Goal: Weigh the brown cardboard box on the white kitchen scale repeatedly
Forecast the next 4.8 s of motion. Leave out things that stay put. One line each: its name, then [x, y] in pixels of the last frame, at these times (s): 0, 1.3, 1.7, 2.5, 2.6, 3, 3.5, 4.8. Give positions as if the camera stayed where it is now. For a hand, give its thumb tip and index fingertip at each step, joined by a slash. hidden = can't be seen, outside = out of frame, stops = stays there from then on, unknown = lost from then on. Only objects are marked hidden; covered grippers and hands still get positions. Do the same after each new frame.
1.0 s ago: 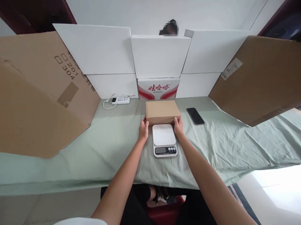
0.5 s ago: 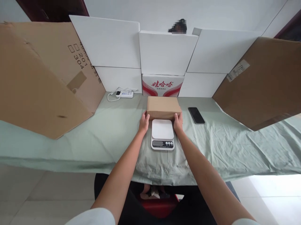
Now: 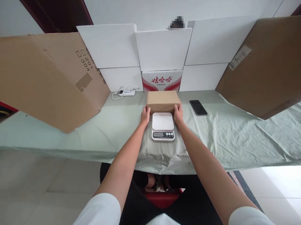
small brown cardboard box: [163, 101] [166, 111] [166, 112] [166, 111] [166, 110] [166, 111] [165, 111] [164, 98]
left hand: [149, 107]/[148, 105] [143, 121]/[147, 114] [144, 120]/[146, 113] unknown
right hand: [175, 103]/[175, 99] [179, 119]/[182, 108] [187, 118]/[189, 107] [192, 114]/[189, 108] [191, 114]/[189, 108] [188, 116]/[184, 108] [186, 118]/[180, 111] [174, 106]/[182, 95]

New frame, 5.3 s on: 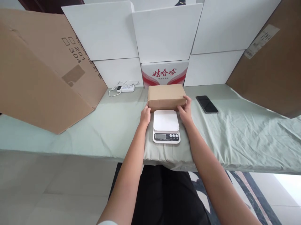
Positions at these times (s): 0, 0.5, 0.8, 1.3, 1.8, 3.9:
small brown cardboard box: [166, 97] [168, 97] [169, 92] [170, 108] [170, 109] [166, 93]
left hand: [149, 108]/[152, 102] [149, 102]/[151, 100] [150, 104]/[152, 97] [144, 122]/[149, 112] [144, 120]/[146, 111] [146, 102]/[150, 97]
right hand: [176, 106]/[182, 95] [177, 105]/[186, 94] [181, 105]/[194, 89] [186, 120]/[193, 104] [191, 120]/[200, 103] [180, 101]/[186, 88]

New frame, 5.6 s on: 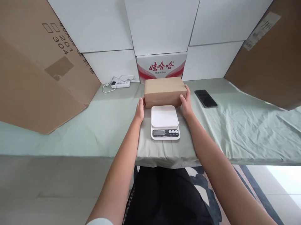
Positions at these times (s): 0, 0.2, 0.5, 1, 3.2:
small brown cardboard box: [165, 92] [165, 92] [165, 91] [165, 85] [165, 91]

